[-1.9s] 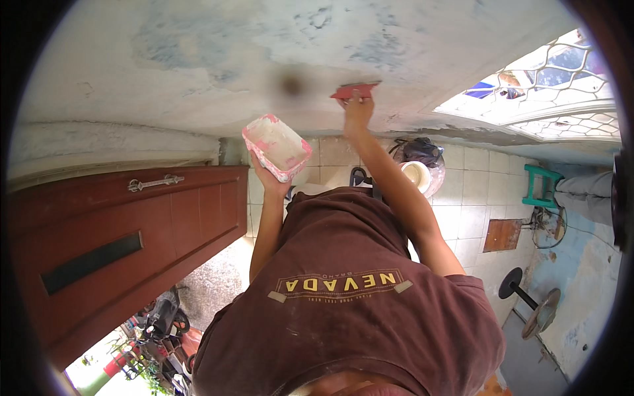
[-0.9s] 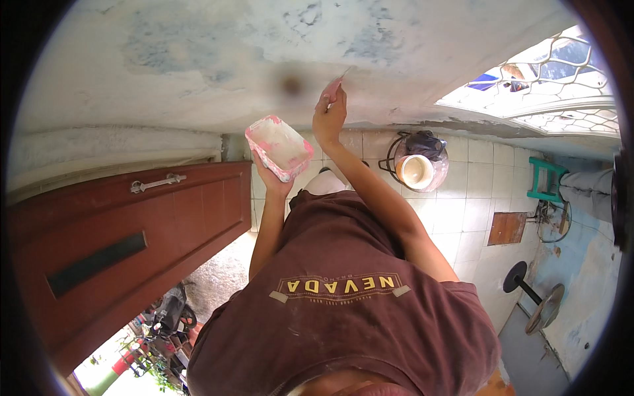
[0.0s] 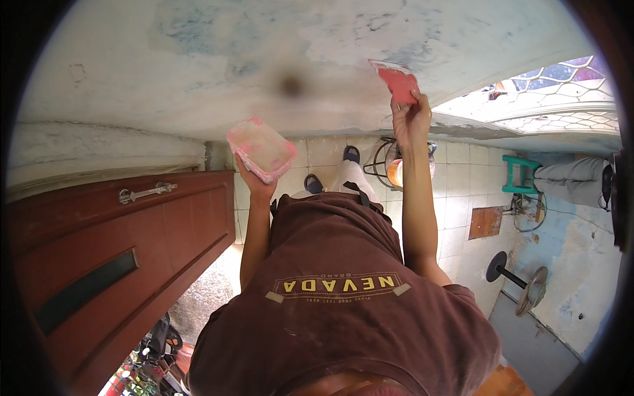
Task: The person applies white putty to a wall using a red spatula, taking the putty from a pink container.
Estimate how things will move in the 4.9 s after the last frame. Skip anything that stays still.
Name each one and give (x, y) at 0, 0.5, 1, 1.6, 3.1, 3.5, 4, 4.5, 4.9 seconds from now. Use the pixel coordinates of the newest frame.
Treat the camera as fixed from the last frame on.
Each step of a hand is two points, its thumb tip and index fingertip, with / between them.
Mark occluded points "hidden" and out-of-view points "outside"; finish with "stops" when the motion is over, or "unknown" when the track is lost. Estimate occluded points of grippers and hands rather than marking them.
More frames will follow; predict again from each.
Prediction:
red plastic spatula: (397, 82) (380, 76) (365, 92) (365, 88) (381, 78) (346, 115) (302, 149) (306, 147) (315, 143)
pink putty container: (262, 149) (268, 145) (271, 147) hidden (270, 143) (292, 137) (291, 142) (298, 144) (295, 146)
right hand: (413, 90)/(408, 84) (395, 77)/(389, 75) (363, 91)/(361, 86) (371, 87)/(364, 86) (394, 79)/(387, 73) (355, 108)/(357, 111) (302, 144)/(306, 139) (306, 142)/(310, 136) (316, 133)/(318, 129)

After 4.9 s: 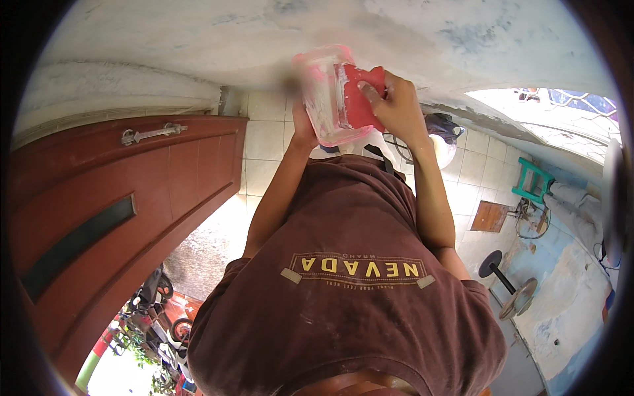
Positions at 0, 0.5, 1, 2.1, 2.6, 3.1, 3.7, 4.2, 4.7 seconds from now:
red plastic spatula: (361, 96) (347, 99) (339, 101) (336, 95) (344, 98) (343, 96) (345, 93) (337, 96) (343, 92)
left hand: (294, 83)/(327, 72) (300, 81)/(334, 74) (304, 84)/(334, 75) (293, 80)/(329, 66) (293, 82)/(324, 67) (300, 80)/(331, 68) (296, 79)/(329, 66) (310, 85)/(337, 76) (293, 80)/(328, 66)
right hand: (365, 86)/(366, 83) (346, 92)/(353, 92) (340, 95)/(347, 93) (337, 91)/(343, 92) (346, 87)/(351, 102) (342, 86)/(351, 92) (347, 87)/(351, 88) (336, 99)/(344, 96) (347, 88)/(354, 86)

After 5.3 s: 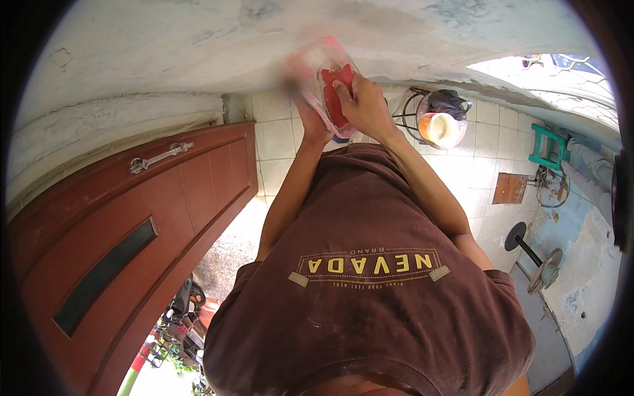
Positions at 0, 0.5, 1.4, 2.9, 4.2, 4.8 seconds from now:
red plastic spatula: (336, 92) (349, 83) (435, 71) (442, 45) (436, 45) (459, 63)
pink putty container: (324, 86) (318, 82) (328, 86) (359, 109) (361, 109) (365, 107)
left hand: (289, 84)/(318, 62) (282, 81)/(313, 60) (293, 83)/(319, 69) (336, 108)/(349, 91) (334, 110)/(349, 91) (339, 106)/(356, 88)
right hand: (339, 86)/(344, 87) (351, 75)/(356, 73) (447, 76)/(441, 71) (448, 45)/(446, 43) (442, 45)/(435, 39) (467, 66)/(464, 55)

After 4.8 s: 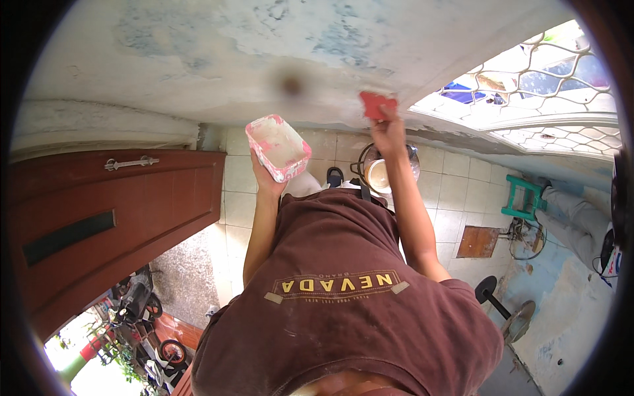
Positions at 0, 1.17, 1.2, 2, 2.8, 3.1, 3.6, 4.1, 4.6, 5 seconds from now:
red plastic spatula: (378, 104) (357, 94) (355, 92) (398, 106) (316, 95) (369, 96) (326, 103) (333, 80) (386, 106) (360, 81)
pink putty container: (277, 148) (276, 147) (274, 148) (267, 149) (223, 131) (214, 131) (224, 127) (223, 135) (222, 143) (234, 139)
left hand: (253, 145)/(272, 131) (248, 146)/(269, 131) (248, 146)/(269, 131) (244, 146)/(263, 134) (202, 125)/(224, 118) (196, 135)/(214, 114) (205, 126)/(222, 113) (203, 133)/(223, 121) (205, 140)/(222, 130) (217, 133)/(235, 123)
right hand: (384, 106)/(387, 96) (356, 92)/(357, 87) (354, 90)/(355, 85) (396, 108)/(400, 102) (317, 96)/(324, 86) (369, 92)/(374, 89) (324, 102)/(327, 98) (328, 79)/(333, 72) (386, 106)/(393, 98) (354, 83)/(357, 78)

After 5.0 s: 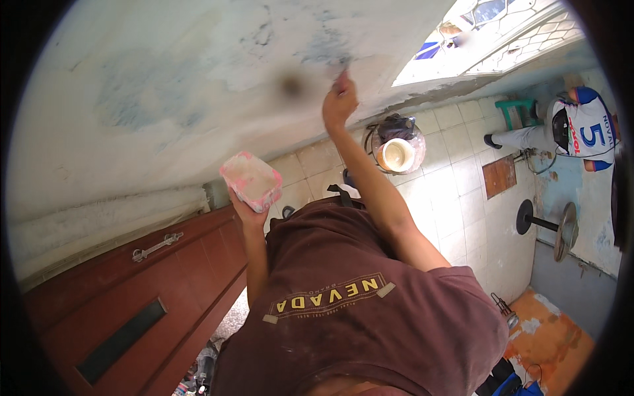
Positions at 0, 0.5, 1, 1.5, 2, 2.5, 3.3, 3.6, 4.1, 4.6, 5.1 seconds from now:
red plastic spatula: (342, 79) (397, 75) (361, 96) (350, 80) (374, 75) (381, 93) (385, 82) (339, 74) (386, 61) (396, 82) (345, 95)
pink putty container: (251, 181) (283, 161) (292, 164) (300, 162) (299, 169) (297, 168) (294, 173) (293, 173) (293, 174) (292, 172) (290, 169)
left hand: (232, 182)/(245, 167) (263, 162)/(277, 147) (273, 166)/(286, 150) (282, 163)/(294, 147) (279, 171)/(291, 156) (277, 171)/(290, 154) (273, 178)/(286, 161) (271, 178)/(283, 160) (273, 179)/(284, 160) (272, 177)/(284, 159) (271, 172)/(283, 156)
right hand: (338, 83)/(339, 78) (395, 77)/(399, 71) (362, 97)/(361, 86) (350, 82)/(348, 76) (378, 68)/(375, 66) (383, 89)/(381, 83) (389, 79)/(386, 77) (346, 77)/(341, 74) (391, 58)/(387, 56) (394, 82)/(395, 77) (346, 102)/(343, 87)

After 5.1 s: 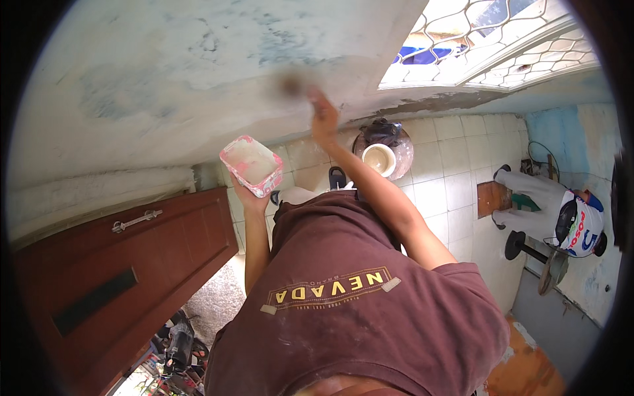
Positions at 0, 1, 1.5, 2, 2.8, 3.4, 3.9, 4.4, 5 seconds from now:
red plastic spatula: (313, 96) (373, 94) (251, 103) (275, 104) (260, 89) (258, 70) (275, 106) (268, 88) (213, 116)
pink putty container: (252, 165) (254, 171) (239, 166) (210, 177) (188, 185) (183, 183) (192, 174) (190, 175) (197, 176)
left hand: (233, 167)/(247, 152) (235, 172)/(250, 158) (218, 169)/(235, 156) (191, 182)/(206, 166) (170, 189)/(181, 175) (166, 184)/(178, 170) (175, 174)/(187, 162) (173, 174)/(185, 162) (179, 176)/(194, 164)
right hand: (314, 103)/(311, 88) (375, 89)/(376, 85) (259, 107)/(257, 98) (278, 103)/(279, 99) (268, 92)/(269, 84) (265, 74)/(265, 62) (273, 104)/(277, 97) (273, 86)/(275, 80) (214, 115)/(223, 102)

